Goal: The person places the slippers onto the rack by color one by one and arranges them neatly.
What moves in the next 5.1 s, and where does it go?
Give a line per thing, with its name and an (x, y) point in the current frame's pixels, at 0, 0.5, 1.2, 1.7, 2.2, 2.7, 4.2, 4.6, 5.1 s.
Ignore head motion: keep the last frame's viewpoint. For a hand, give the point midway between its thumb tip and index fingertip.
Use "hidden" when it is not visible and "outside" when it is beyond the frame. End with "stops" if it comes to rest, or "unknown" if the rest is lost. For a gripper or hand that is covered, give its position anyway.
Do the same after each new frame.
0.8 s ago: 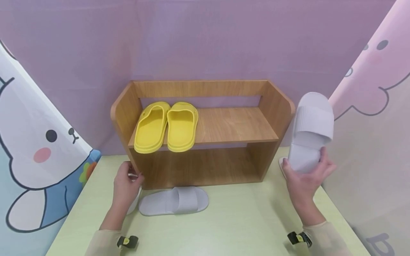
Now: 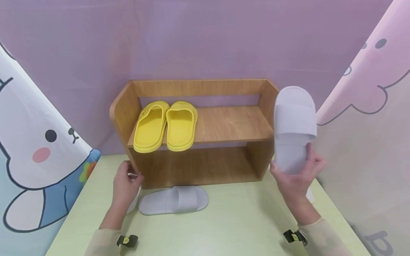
light gray slipper: (294, 130) (271, 129) (257, 126) (251, 126) (249, 123) (248, 121) (249, 124) stops
right hand: (291, 153) (272, 152) (258, 143) (256, 137) (253, 133) (251, 130) (257, 130) (270, 137) (280, 147)

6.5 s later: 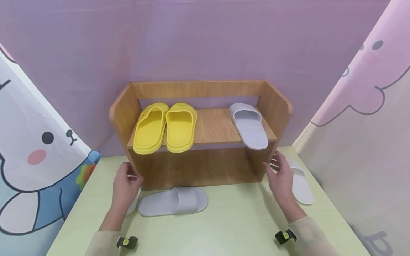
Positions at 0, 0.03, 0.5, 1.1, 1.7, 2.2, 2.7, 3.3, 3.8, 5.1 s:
light gray slipper: (174, 202) (174, 202) (174, 202) (174, 202) (174, 202) (174, 202) (174, 201) (180, 204) (185, 205) (197, 192)
left hand: (136, 171) (136, 171) (136, 171) (135, 172) (144, 189) (158, 200) (159, 204) (162, 212) (166, 214) (176, 200)

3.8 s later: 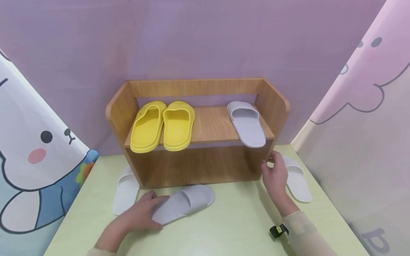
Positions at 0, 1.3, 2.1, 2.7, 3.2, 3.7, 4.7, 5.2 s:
light gray slipper: (183, 203) (195, 190) (204, 179) (202, 169) (201, 150) (202, 129) (208, 119) (210, 120)
left hand: (164, 213) (174, 198) (181, 191) (180, 182) (182, 165) (189, 144) (200, 130) (204, 131)

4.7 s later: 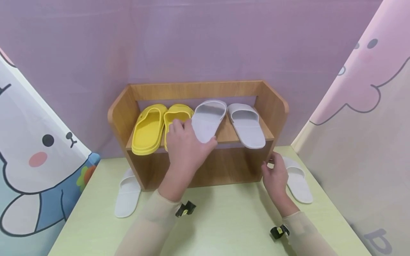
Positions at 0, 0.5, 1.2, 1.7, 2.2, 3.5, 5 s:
light gray slipper: (208, 121) (210, 122) (212, 121) (214, 123) (216, 126) (224, 127) (223, 127)
left hand: (201, 131) (205, 133) (208, 133) (211, 139) (215, 146) (224, 147) (196, 166)

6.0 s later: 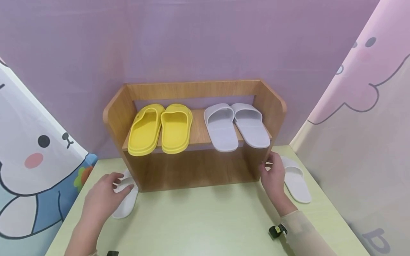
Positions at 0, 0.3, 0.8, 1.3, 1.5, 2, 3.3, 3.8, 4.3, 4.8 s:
white slipper: (125, 195) (125, 195) (125, 195) (127, 191) (127, 191) (127, 191) (119, 175) (109, 165) (104, 161) (96, 159)
left hand: (127, 183) (125, 185) (124, 191) (123, 200) (123, 201) (124, 201) (115, 189) (107, 180) (103, 176) (97, 175)

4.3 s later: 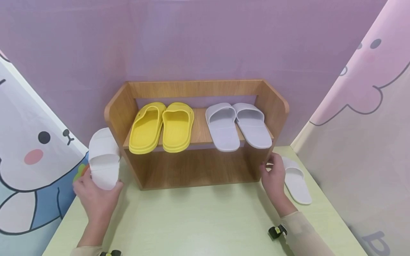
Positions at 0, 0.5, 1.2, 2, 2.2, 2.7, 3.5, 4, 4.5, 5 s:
white slipper: (104, 159) (96, 157) (93, 156) (111, 155) (124, 155) (146, 157) (179, 169) (187, 175) (190, 178) (187, 173)
left hand: (103, 174) (97, 172) (95, 173) (107, 173) (116, 172) (133, 174) (160, 182) (167, 188) (171, 189) (171, 185)

